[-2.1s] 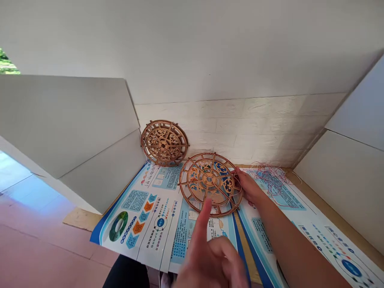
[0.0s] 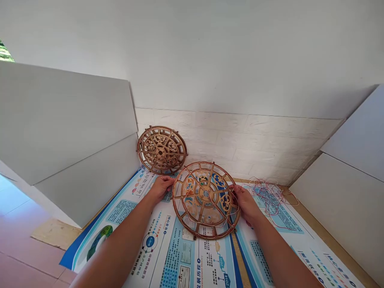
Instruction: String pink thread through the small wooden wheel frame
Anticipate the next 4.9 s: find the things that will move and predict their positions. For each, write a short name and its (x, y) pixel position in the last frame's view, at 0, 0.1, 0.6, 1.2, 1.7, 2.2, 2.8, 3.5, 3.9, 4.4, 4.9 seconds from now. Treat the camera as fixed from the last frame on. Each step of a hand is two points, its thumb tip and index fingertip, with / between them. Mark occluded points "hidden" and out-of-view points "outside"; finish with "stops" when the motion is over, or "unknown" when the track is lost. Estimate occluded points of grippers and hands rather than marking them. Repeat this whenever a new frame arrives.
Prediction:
small wooden wheel frame: (206, 198) (207, 196) (210, 189) (209, 189) (209, 189) stops
left hand: (178, 178)/(173, 184) (177, 177)/(172, 183) (176, 176)/(176, 178) (173, 176)/(173, 179) (173, 175)/(171, 179) (174, 176)/(172, 179) (175, 177)/(174, 176) (173, 171)/(172, 178) (174, 175)/(171, 179) stops
right hand: (231, 183)/(228, 189) (233, 182)/(230, 188) (237, 180)/(239, 193) (235, 181)/(237, 193) (235, 181)/(236, 192) (234, 181)/(235, 192) (233, 181)/(234, 192) (231, 181)/(232, 192) stops

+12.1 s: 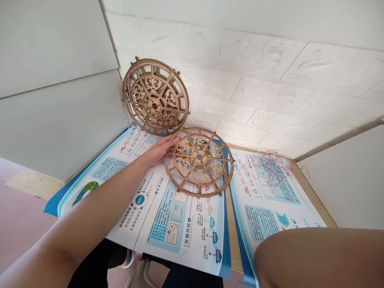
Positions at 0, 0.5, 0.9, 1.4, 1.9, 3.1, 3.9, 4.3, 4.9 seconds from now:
left hand: (181, 138)/(181, 139) (180, 140)/(181, 138) (174, 150)/(180, 137) (178, 152)/(180, 136) (175, 152)/(181, 136) (178, 151)/(181, 137) (178, 154)/(181, 137) (182, 153)/(181, 138) (181, 156)/(185, 141)

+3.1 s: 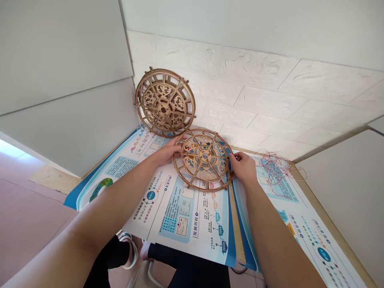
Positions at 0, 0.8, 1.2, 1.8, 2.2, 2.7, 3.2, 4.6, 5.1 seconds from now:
right hand: (230, 154)/(231, 159) (230, 154)/(231, 159) (233, 153)/(235, 154) (183, 182)/(184, 165) (182, 181)/(188, 170) (198, 167)/(199, 148) (239, 149)/(244, 146) (229, 156)/(227, 155) (229, 156)/(227, 155)

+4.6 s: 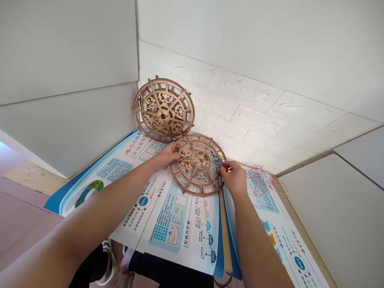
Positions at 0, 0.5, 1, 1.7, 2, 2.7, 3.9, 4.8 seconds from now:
right hand: (223, 166)/(220, 165) (222, 166)/(220, 165) (221, 167)/(222, 160) (220, 169)/(221, 159) (217, 167)/(218, 159) stops

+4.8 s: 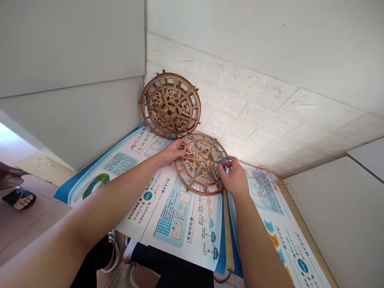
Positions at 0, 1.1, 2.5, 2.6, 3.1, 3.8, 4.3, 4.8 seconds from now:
right hand: (219, 164)/(225, 157) (218, 176)/(219, 164) (197, 179)/(198, 165) stops

